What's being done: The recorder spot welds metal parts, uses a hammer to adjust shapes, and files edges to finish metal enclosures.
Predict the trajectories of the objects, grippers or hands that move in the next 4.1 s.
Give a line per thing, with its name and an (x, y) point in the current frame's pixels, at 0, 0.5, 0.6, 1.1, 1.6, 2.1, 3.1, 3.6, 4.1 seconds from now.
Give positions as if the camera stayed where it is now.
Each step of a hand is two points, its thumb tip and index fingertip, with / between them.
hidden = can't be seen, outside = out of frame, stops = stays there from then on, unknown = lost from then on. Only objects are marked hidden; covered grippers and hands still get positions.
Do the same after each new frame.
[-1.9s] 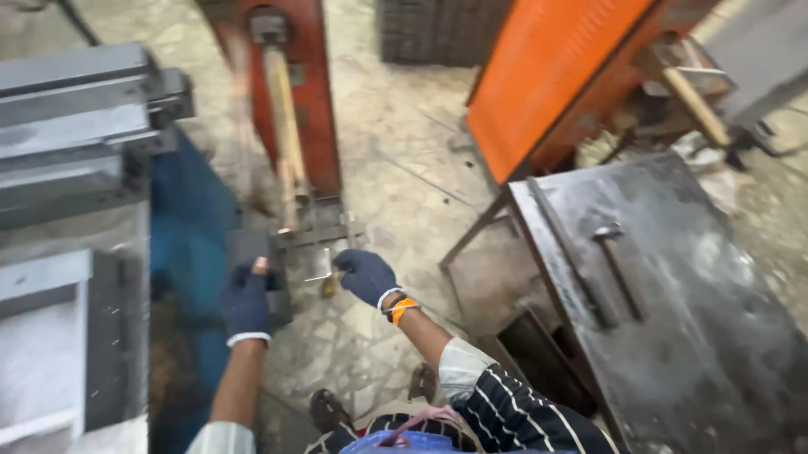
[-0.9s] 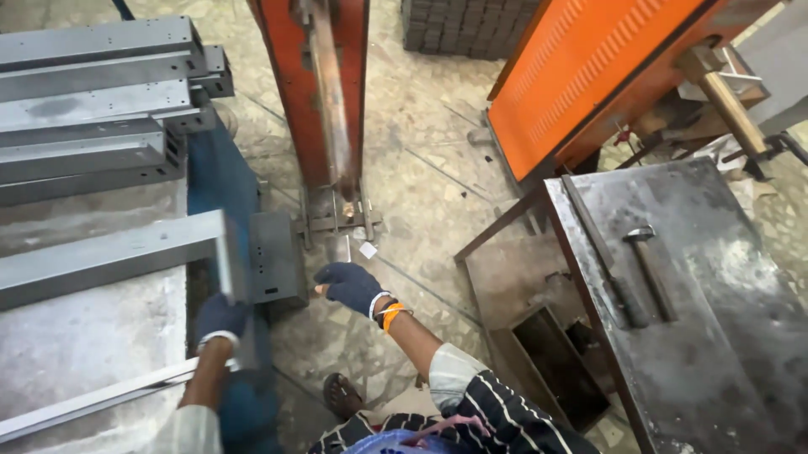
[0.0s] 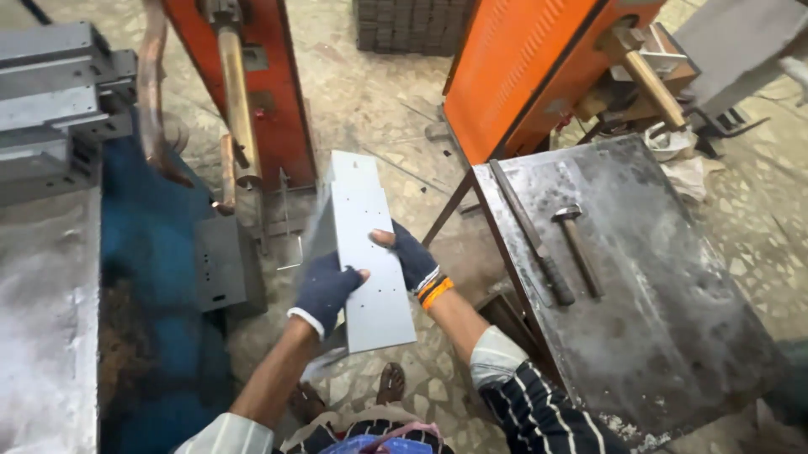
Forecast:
grey sheet metal enclosure frame: (360, 259) (371, 291) (353, 288) (273, 268) (276, 243) (300, 245) (251, 269) (215, 265) (198, 259)
small flat metal strip: hidden hidden hidden hidden hidden hidden (251, 262) (172, 240) (171, 184)
left hand: (365, 273)/(369, 260) (368, 307)/(379, 305) (356, 311)/(368, 309) (263, 257)/(268, 251) (264, 257)/(266, 261) (262, 260)/(263, 252) (243, 257)/(257, 246) (175, 247)/(193, 254) (158, 193)/(159, 180)
right hand: (381, 231)/(364, 220) (366, 265)/(349, 246) (349, 266)/(326, 245) (283, 230)/(271, 221) (482, 251)/(488, 239) (526, 290)/(531, 285) (276, 236)/(280, 214) (252, 288)/(261, 194) (230, 269)/(245, 186)

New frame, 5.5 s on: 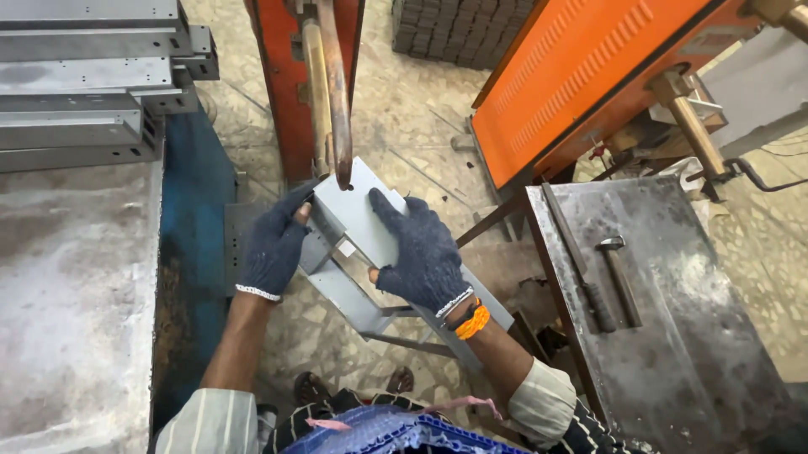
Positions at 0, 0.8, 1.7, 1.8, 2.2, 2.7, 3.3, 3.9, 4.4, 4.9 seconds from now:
grey sheet metal enclosure frame: (379, 265) (379, 260) (384, 267) (383, 268) (393, 265) (404, 261) stops
left hand: (307, 206)/(310, 185) (293, 209)/(300, 189) (331, 223)/(318, 169) (345, 234)/(322, 170) (361, 220)/(325, 185) (358, 203)/(320, 182) (369, 208)/(325, 183) (355, 213)/(329, 178) (354, 210)/(329, 180) (370, 214)/(331, 185)
right hand: (372, 276)/(375, 194) (373, 273)/(377, 187) (376, 279)/(377, 192) (376, 280)/(377, 193) (379, 277)/(379, 195) (382, 266)/(386, 188) stops

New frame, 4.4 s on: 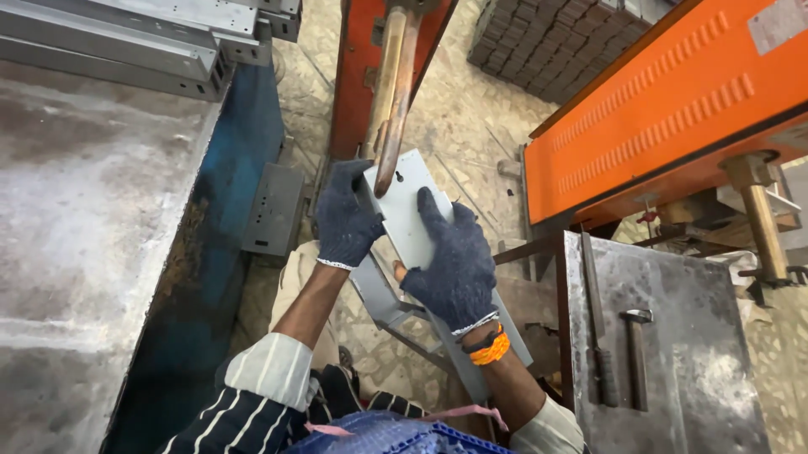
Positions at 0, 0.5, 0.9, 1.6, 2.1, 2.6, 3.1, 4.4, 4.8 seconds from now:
grey sheet metal enclosure frame: (420, 267) (419, 269) (427, 267) (416, 253) (430, 255) (440, 248) (442, 243) (413, 247) (425, 253)
left hand: (383, 203)/(367, 165) (398, 211)/(368, 171) (398, 211)/(368, 173) (391, 199)/(355, 159) (401, 213)/(362, 164) (404, 218)/(361, 179) (405, 220)/(357, 182) (387, 196)/(350, 151) (392, 207)/(359, 160)
right hand: (398, 268)/(426, 192) (397, 272)/(426, 195) (399, 275)/(428, 197) (388, 256)/(418, 179) (404, 259)/(426, 181) (420, 262)/(424, 186) (424, 263)/(426, 187) (384, 250)/(414, 176) (395, 256)/(418, 179)

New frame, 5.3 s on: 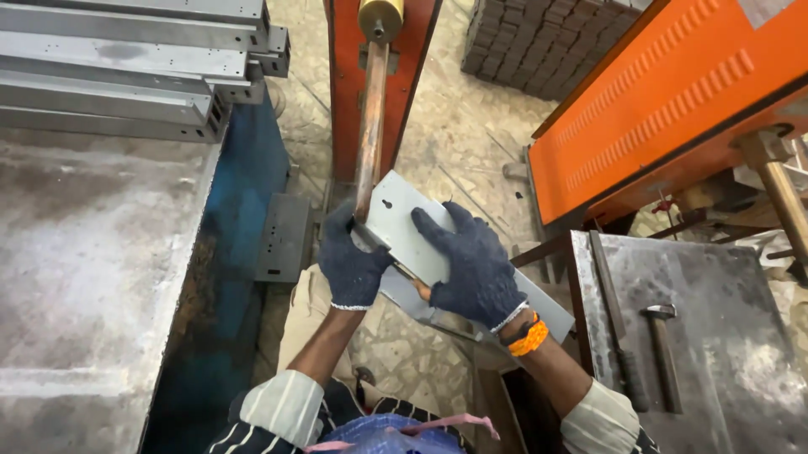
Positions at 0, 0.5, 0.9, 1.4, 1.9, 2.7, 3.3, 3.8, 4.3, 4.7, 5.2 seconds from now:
grey sheet metal enclosure frame: (442, 269) (438, 271) (414, 310) (388, 300) (418, 375) (382, 375) (308, 356) (303, 337) (294, 333) (324, 329) (307, 354)
small flat metal strip: hidden hidden hidden hidden hidden (292, 252) (415, 306) (354, 278) (417, 313) (138, 216) (268, 259)
left hand: (399, 242)/(357, 208) (395, 247)/(350, 213) (390, 259)/(355, 210) (375, 262)/(360, 212) (331, 304)/(350, 269) (279, 268)/(293, 274) (398, 327)/(388, 337) (340, 306)/(327, 314) (398, 335)/(388, 334) (122, 247)/(156, 252) (246, 271)/(252, 294)
right hand: (417, 287)/(416, 213) (412, 290)/(416, 218) (394, 311)/(418, 233) (377, 292)/(438, 223) (375, 369)/(434, 288) outside/(540, 343) (417, 393)/(433, 348) (404, 370)/(424, 355) (364, 357)/(362, 345) (365, 357)/(380, 329) (389, 366)/(405, 349)

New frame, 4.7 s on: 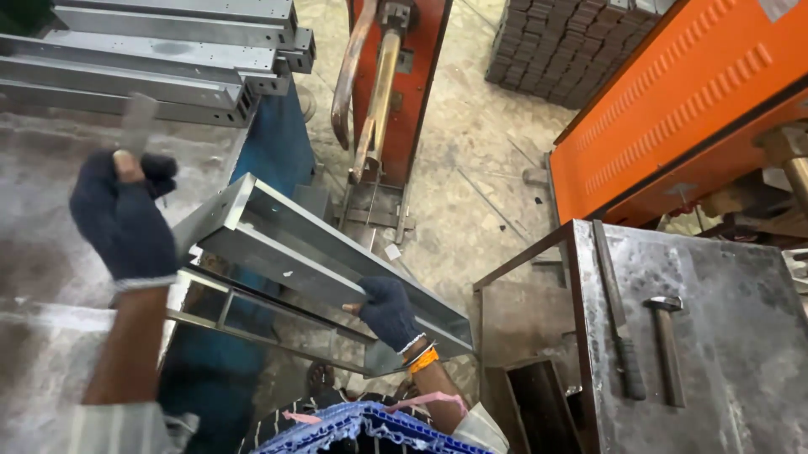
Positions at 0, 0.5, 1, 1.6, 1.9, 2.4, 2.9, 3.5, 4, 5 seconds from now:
grey sheet metal enclosure frame: (309, 280) (289, 295) (269, 318) (271, 290) (272, 261) (290, 228) (289, 225) (292, 220) (296, 239) (293, 235)
small flat metal strip: (135, 129) (259, 206) (277, 217) (269, 198) (272, 173) (281, 133) (287, 140) (353, 190) (383, 172) (376, 161)
left hand: (120, 150)/(149, 164) (238, 213)/(244, 236) (259, 230)/(267, 239) (249, 210)/(258, 230) (255, 180)/(264, 200) (263, 142)/(268, 148) (276, 157)/(292, 165) (296, 180)/(283, 140) (314, 168)/(305, 144) (313, 168)/(305, 145)
right hand: (345, 308)/(362, 285) (365, 315)/(383, 303) (374, 299)/(371, 271) (354, 251)/(360, 226) (316, 253)/(372, 184) (337, 206)/(369, 147) (339, 210)/(379, 154) (357, 202)/(364, 205) (397, 186)/(394, 172) (383, 171)/(379, 156)

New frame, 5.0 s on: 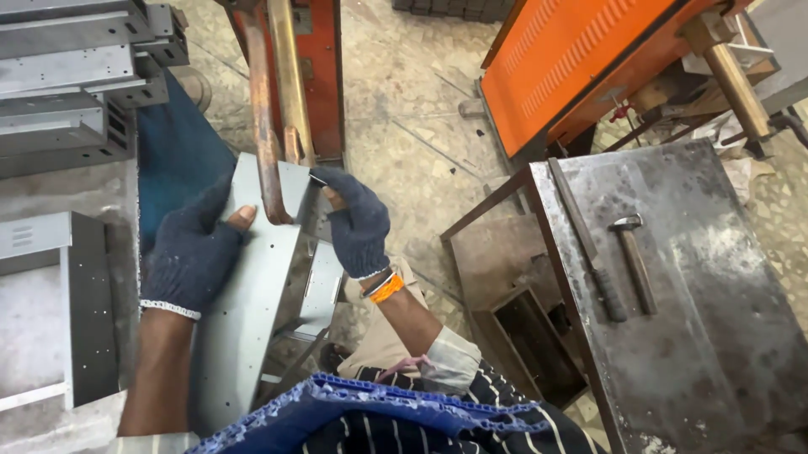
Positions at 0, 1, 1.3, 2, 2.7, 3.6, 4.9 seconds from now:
small flat metal strip: (318, 180) (307, 172) hidden hidden hidden (307, 193) hidden
left hand: (248, 210)/(228, 181) (248, 210)/(229, 185) (245, 214)/(224, 194) (248, 209)/(225, 189) (244, 229)/(230, 208) (241, 225)/(227, 210) (243, 208)/(232, 192)
right hand: (331, 189)/(320, 174) (304, 208)/(303, 161) (278, 241)/(301, 173) (280, 222)/(306, 171) (280, 239)/(300, 184) (303, 211)/(299, 183) (304, 231)/(307, 168)

